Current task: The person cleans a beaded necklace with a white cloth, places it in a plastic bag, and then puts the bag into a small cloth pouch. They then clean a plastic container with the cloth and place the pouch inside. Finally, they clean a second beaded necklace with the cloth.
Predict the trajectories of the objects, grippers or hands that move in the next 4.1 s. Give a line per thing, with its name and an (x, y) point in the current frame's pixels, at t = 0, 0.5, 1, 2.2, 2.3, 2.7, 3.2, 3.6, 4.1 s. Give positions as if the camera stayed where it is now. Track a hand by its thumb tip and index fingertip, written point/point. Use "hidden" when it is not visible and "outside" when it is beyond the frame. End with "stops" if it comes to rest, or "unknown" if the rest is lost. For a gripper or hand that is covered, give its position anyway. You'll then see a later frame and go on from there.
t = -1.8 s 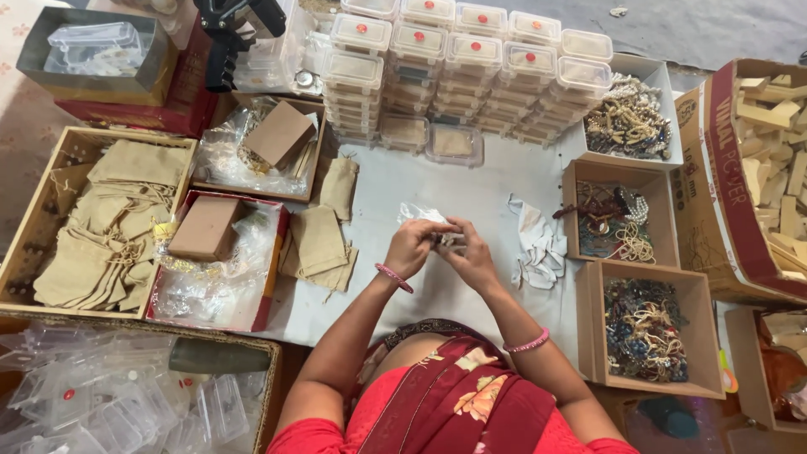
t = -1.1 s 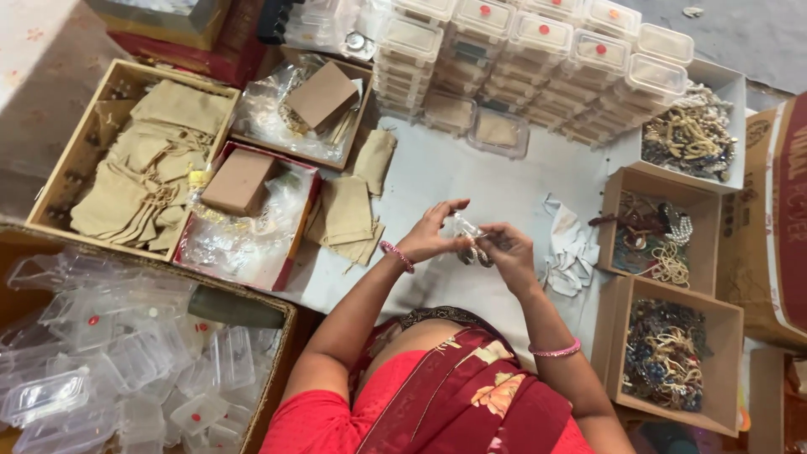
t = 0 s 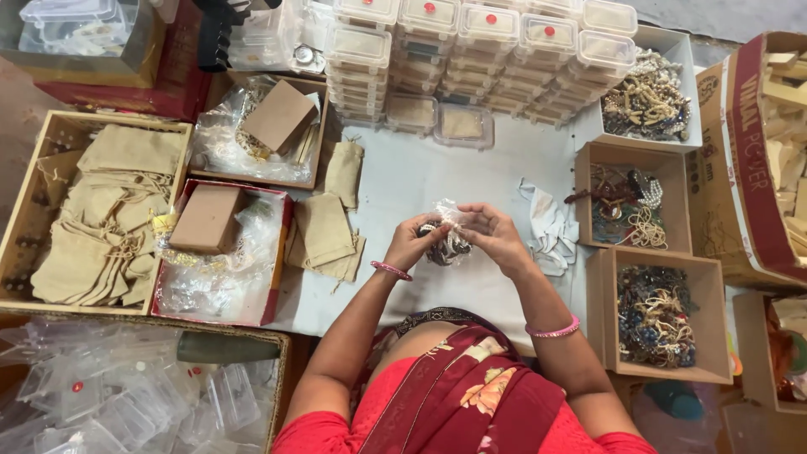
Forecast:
small clear plastic bag with beaded necklace: (445, 240) (443, 244) (471, 251) (423, 258) (420, 257) (436, 256) (461, 247) (441, 242) (460, 247)
left hand: (445, 229)/(445, 221) (443, 223)/(452, 219) (462, 237)/(468, 230) (410, 239)/(416, 232) (408, 241)/(416, 236) (428, 252)/(434, 238) (445, 240)/(456, 233) (435, 233)/(439, 233) (461, 249)/(454, 235)
right hand: (461, 232)/(460, 211) (461, 239)/(465, 218) (485, 246)/(486, 244) (439, 252)/(434, 238) (436, 253)/(431, 244) (450, 255)/(443, 237) (484, 249)/(476, 236) (459, 259)/(452, 240) (469, 252)/(459, 231)

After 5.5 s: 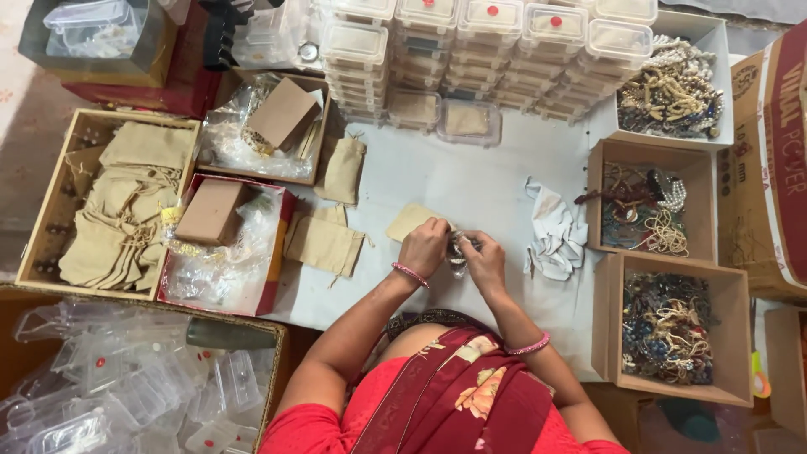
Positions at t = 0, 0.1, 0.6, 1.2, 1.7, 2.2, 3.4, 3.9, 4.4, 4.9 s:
small clear plastic bag with beaded necklace: (458, 250) (459, 245) (471, 237) (469, 235) (469, 224) (458, 227) (470, 230) (472, 244) (475, 232) hidden
beige drawstring cloth pouch: (411, 223) (425, 213) (454, 199) (432, 198) (446, 214) (433, 202) (438, 188) (471, 190) (478, 198) (461, 214)
left hand: (447, 233)/(443, 232) (449, 229)/(444, 228) (452, 228)/(451, 222) (453, 227)/(442, 212) (455, 235)/(450, 235) (450, 228)/(443, 226) (466, 243)/(467, 229) (456, 230)/(448, 206) (464, 243)/(452, 217) (442, 246)/(440, 243)
right hand: (462, 239)/(462, 234) (468, 236)/(469, 229) (489, 229)/(492, 226) (464, 235)/(470, 226) (467, 240)/(466, 228) (458, 246)/(458, 239) (467, 240)/(471, 219) (490, 230)/(492, 216) (470, 236)/(488, 224) (460, 247)/(453, 236)

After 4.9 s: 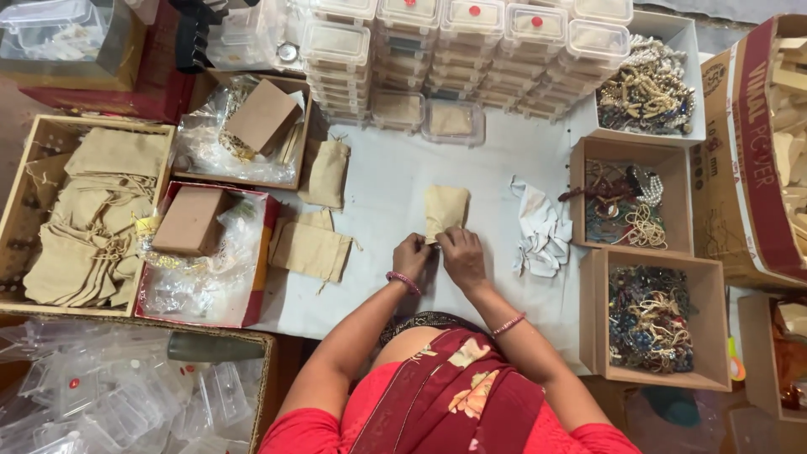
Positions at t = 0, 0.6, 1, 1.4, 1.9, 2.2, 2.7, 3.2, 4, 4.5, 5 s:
beige drawstring cloth pouch: (445, 212) (443, 206) (441, 204) (438, 205) (433, 211) (429, 204) (427, 221) (421, 215) (421, 215) (428, 212) (494, 171)
clear plastic container with hinged lid: hidden hidden hidden hidden hidden hidden hidden hidden (208, 420) (33, 334) (414, 197)
left hand: (428, 245)/(425, 242) (425, 240)/(423, 237) (425, 239)/(422, 244) (428, 247)/(422, 249) (429, 244)/(420, 251) (422, 241)/(423, 240) (394, 230)/(387, 226) (363, 254)/(353, 243) (250, 385)/(220, 382) (81, 364)/outside (417, 223)/(388, 209)
right hand: (445, 245)/(438, 234) (434, 237)/(434, 218) (434, 239)/(428, 219) (422, 228)/(432, 194) (432, 203)/(450, 180) (430, 215)/(446, 194) (408, 261)/(414, 217) (456, 237)/(467, 210) (462, 232)/(467, 211) (450, 213)/(467, 190) (518, 176)/(526, 163)

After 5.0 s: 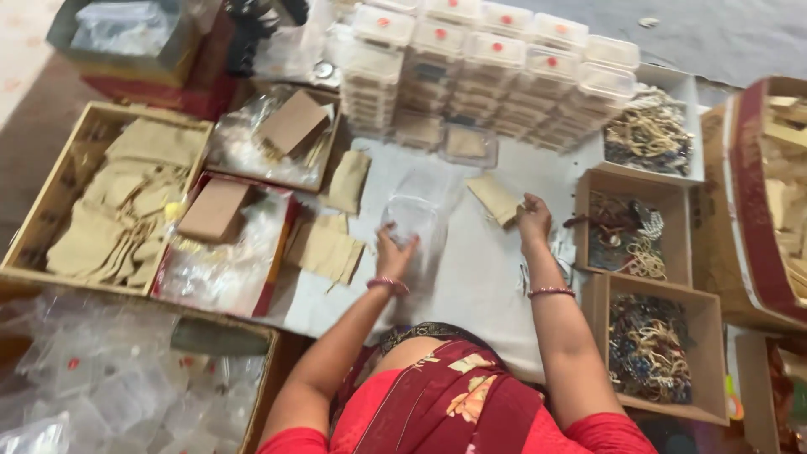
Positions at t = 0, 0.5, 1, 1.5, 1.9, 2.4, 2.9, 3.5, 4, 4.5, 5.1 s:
clear plastic container with hinged lid: (419, 214) (424, 222) (417, 226) (424, 225) (442, 234) (435, 237) (434, 232) (438, 226) stops
white wiping cloth: (550, 261) (518, 250) (430, 193) (425, 181) (427, 203) (427, 193) (417, 207) (440, 230) (454, 226) (434, 234) (461, 246)
left hand: (420, 239)/(393, 224) (425, 264)/(408, 255) (429, 267)/(411, 242) (429, 267)/(413, 239) (431, 263)/(412, 239) (427, 263)/(408, 233) (427, 265)/(409, 234) (429, 277)/(417, 240) (430, 275)/(414, 222) stops
right hand: (518, 205)/(526, 194) (530, 241)/(527, 236) (414, 222)/(425, 201) (420, 215)/(426, 199) (448, 219)/(446, 217) (431, 213)/(417, 195) (425, 222)/(415, 214) (438, 251)/(440, 241) (446, 245)/(448, 250) (430, 235)/(434, 231) (436, 258)/(443, 251)

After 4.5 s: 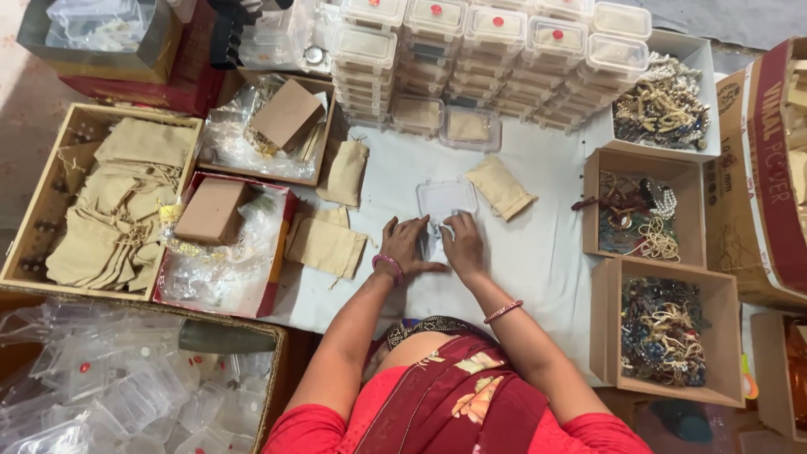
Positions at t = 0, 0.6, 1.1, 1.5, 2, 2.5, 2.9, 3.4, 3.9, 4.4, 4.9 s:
clear plastic container with hinged lid: (448, 212) (447, 217) (447, 222) (446, 232) (447, 230) (447, 228) (448, 216) (446, 217) (447, 216) (448, 231) (459, 234)
white wiping cloth: (446, 230) (475, 239) (462, 212) (453, 191) (440, 195) (452, 194) (452, 236) (464, 229) (463, 241) (515, 227) (496, 209)
left hand: (443, 272)/(425, 215) (443, 275)/(424, 219) (442, 275)/(425, 220) (444, 274)/(427, 219) (444, 272)/(427, 219) (443, 271)/(425, 221) (440, 273)/(422, 220) (443, 272)/(425, 219) (442, 273)/(426, 220) (430, 281)/(424, 252) (417, 216)/(428, 218)
right hand: (442, 228)/(446, 223) (448, 250)/(456, 242) (466, 194)/(466, 194) (446, 206)/(449, 193) (441, 217)/(425, 202) (443, 214)/(447, 194) (443, 257)/(433, 234) (433, 256)/(431, 239) (445, 252)/(451, 238) (548, 219)/(525, 202) (510, 194)/(510, 179)

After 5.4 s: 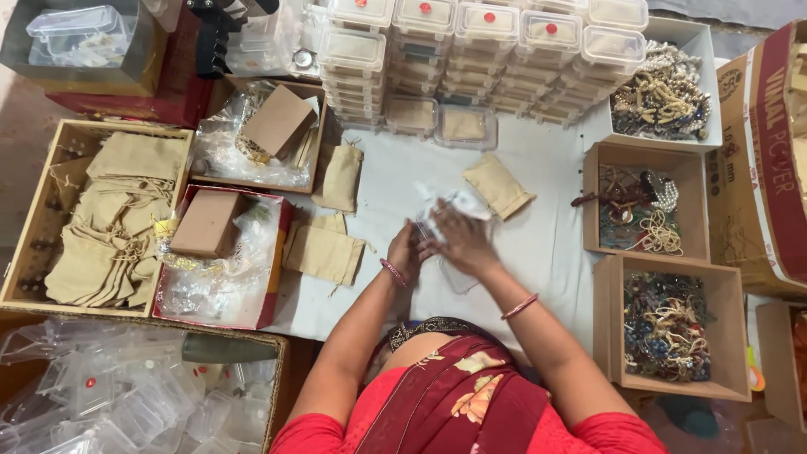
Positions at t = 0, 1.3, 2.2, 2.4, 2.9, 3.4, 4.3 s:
white wiping cloth: (455, 216) (473, 206) (462, 214) (466, 217) (455, 206) (437, 221) (457, 201)
left hand: (410, 221)/(422, 224) (421, 225)/(421, 230) (421, 220)/(423, 226) (418, 218)/(421, 224) (416, 222)/(423, 227) (377, 217)/(425, 217) (428, 235)/(421, 226)
right hand: (427, 243)/(430, 209) (431, 236)/(446, 203) (467, 239)/(463, 236) (463, 237)/(459, 231) (442, 227)/(447, 218) (415, 260)/(411, 234) (443, 231)/(457, 201)

